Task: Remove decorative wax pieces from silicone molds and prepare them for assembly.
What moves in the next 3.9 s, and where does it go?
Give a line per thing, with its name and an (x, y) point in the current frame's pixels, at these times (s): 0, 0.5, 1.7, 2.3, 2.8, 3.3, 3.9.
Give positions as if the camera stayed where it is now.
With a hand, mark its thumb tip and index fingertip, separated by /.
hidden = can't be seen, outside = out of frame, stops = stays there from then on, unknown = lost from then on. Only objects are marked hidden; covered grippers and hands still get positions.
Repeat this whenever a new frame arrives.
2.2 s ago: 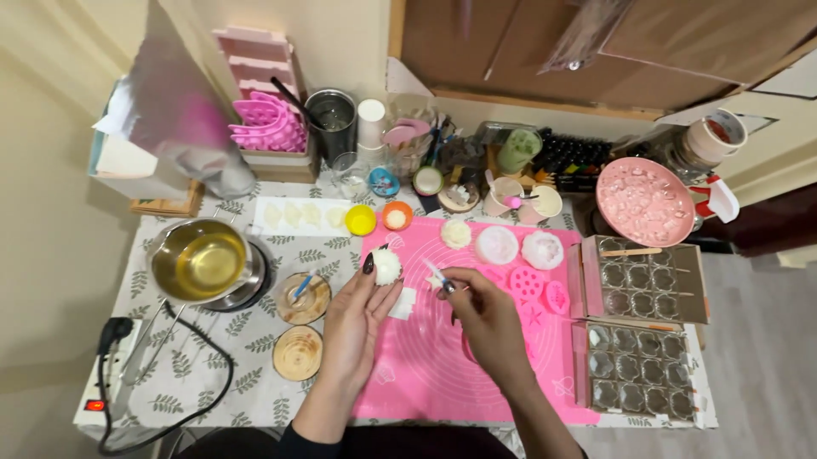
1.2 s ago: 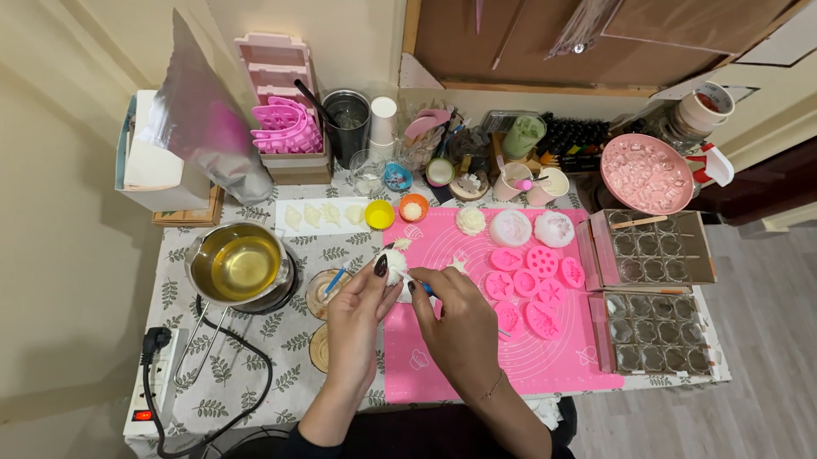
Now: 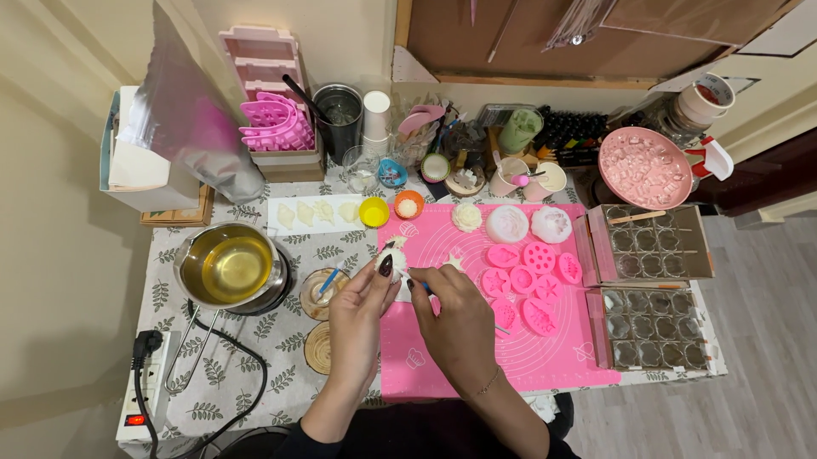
blue-handled sculpting tool: (426, 288) (427, 289) (421, 283) (426, 282) (437, 283) (436, 285) (422, 271)
right hand: (416, 287)/(416, 275) (415, 285)/(414, 274) (411, 281)/(413, 275) (415, 282)/(417, 275) (425, 277)/(428, 270) (421, 280)/(422, 269) (420, 273)/(412, 258)

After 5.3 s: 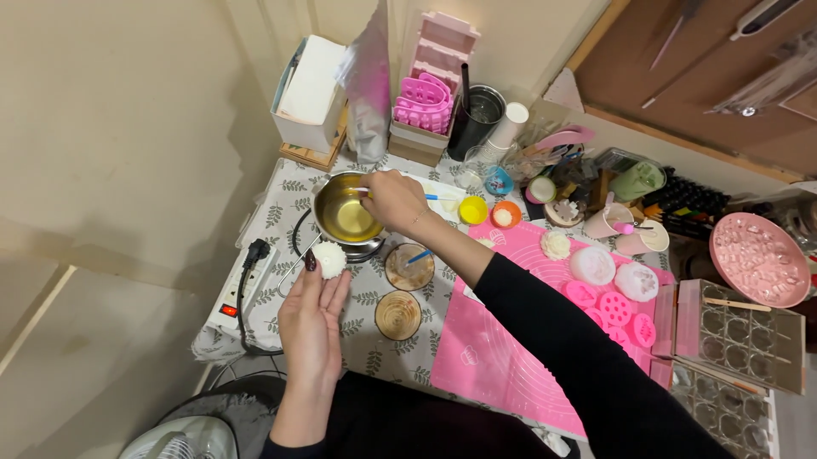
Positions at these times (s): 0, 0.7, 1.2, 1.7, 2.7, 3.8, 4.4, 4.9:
white wax flower: (328, 259) (395, 248) (445, 257) (463, 262) (472, 247) (477, 238) stops
blue-handled sculpting tool: (429, 198) (433, 260) (480, 277) (572, 321) (492, 264) (512, 264) (505, 267) (490, 257)
left hand: (312, 268)/(327, 257) (378, 253)/(395, 244) (430, 264)/(438, 250) (456, 272)/(457, 254) (470, 259)/(470, 240) (472, 246)/(469, 230) stops
right hand: (363, 201)/(360, 193) (435, 265)/(433, 254) (477, 280)/(477, 267) (492, 284)/(495, 276) (495, 266)/(494, 259) (503, 262)/(501, 249) (496, 262)/(490, 254) (494, 264)/(488, 258)

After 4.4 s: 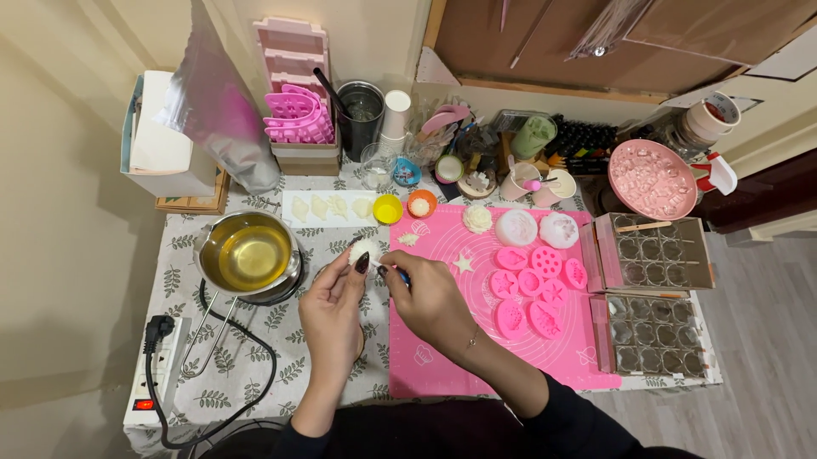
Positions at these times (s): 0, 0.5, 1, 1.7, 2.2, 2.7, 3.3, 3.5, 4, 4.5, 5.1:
blue-handled sculpting tool: (401, 275) (386, 269) (385, 267) (390, 263) (404, 274) (472, 279) (407, 284) (409, 287) (411, 284) (432, 274) (420, 272)
right hand: (388, 274)/(383, 267) (390, 276)/(384, 270) (390, 271)/(385, 265) (398, 268)/(396, 259) (395, 276)/(399, 267) (398, 273)/(397, 261) (398, 284)/(400, 275) (396, 288)/(402, 280) (402, 286)/(405, 275) (428, 273)/(423, 266) (422, 274)/(415, 269)

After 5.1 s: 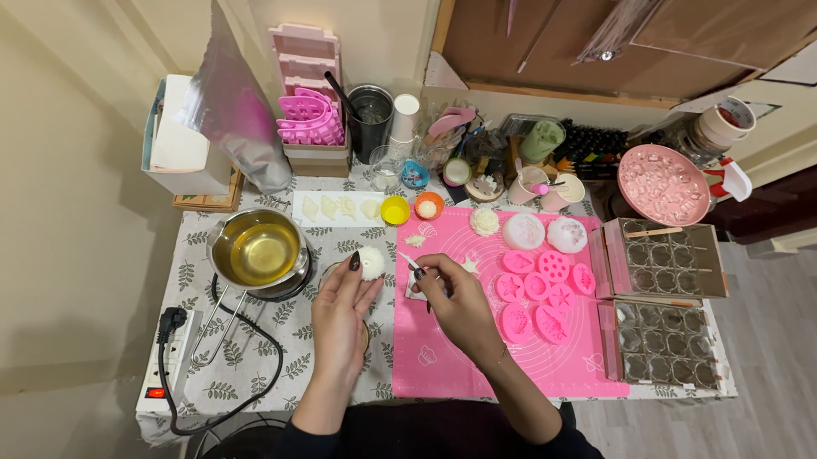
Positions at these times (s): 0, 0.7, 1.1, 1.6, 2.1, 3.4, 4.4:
white wax flower: (369, 263) (361, 270) (363, 268) (364, 270) (370, 272) (297, 291) (173, 352)
blue-handled sculpting tool: (421, 273) (437, 276) (413, 281) (407, 280) (411, 283) (374, 261) hidden
left hand: (354, 270)/(361, 259) (340, 238)/(394, 235) (339, 235)/(398, 231) (342, 239)/(396, 233) (354, 243)/(397, 235) (277, 264)/(322, 241) (130, 337)/(186, 294)
right hand: (423, 275)/(416, 270) (435, 279)/(429, 271) (399, 286)/(403, 271) (397, 285)/(399, 270) (398, 284)/(400, 274) (368, 270)/(353, 248) (257, 262)/(256, 243)

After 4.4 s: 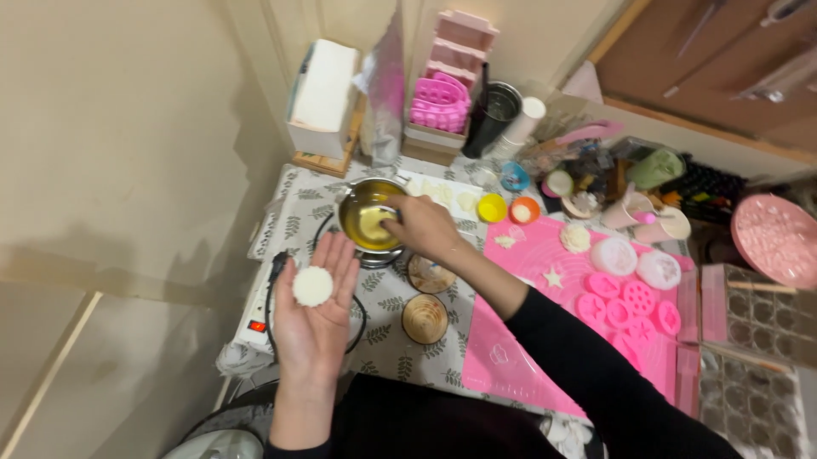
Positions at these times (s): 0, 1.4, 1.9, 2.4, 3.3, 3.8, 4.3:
white wax flower: (311, 286) (530, 274) stops
blue-handled sculpting tool: hidden (623, 399) (607, 382) (577, 307) (543, 277) (581, 273) hidden
white paper tissue: (527, 283) (527, 283) (527, 283) (531, 292) (514, 253) (563, 262) (572, 271)
left hand: (289, 262)/(331, 237) (539, 280)/(542, 248) (521, 287)/(509, 263) (510, 295)/(511, 288) (503, 273)/(511, 264) (556, 260)/(561, 257) (577, 279)/(583, 271)
right hand: (385, 224)/(384, 206) (610, 356)/(604, 371) (586, 341)/(584, 351) (566, 305)/(554, 295) (520, 271)/(515, 263) (583, 287)/(574, 279) (602, 299)/(587, 306)

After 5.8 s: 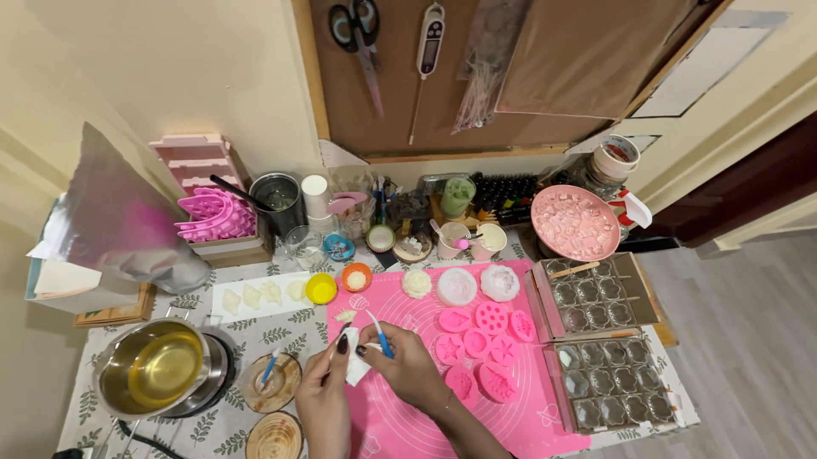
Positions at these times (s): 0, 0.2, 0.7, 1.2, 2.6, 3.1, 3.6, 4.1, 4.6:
blue-handled sculpting tool: (384, 343) (381, 353) (366, 365) (414, 387) hidden hidden hidden hidden hidden
white paper tissue: (354, 357) (351, 360) (320, 366) (375, 397) hidden hidden hidden hidden hidden
clear plastic bag of wicks: (485, 70) (485, 70) (485, 70) hidden (490, 63) (479, 57) (489, 79) stops
left hand: (341, 350)/(342, 339) (334, 351)/(335, 337) (290, 370)/(294, 352) (354, 396)/(356, 393) (453, 135)/(450, 113) (474, 25)/(466, 6) (492, 7)/outside (486, 21)/(486, 9) (482, 3)/(483, 0)
right hand: (363, 351)/(362, 345) (355, 364)/(353, 354) (346, 372)/(340, 357) (401, 389)/(398, 389) (476, 79)/(522, 35) (471, 66)/(508, 42) (526, 20)/(528, 8) (528, 17)/(527, 11) (538, 24)/(534, 15)

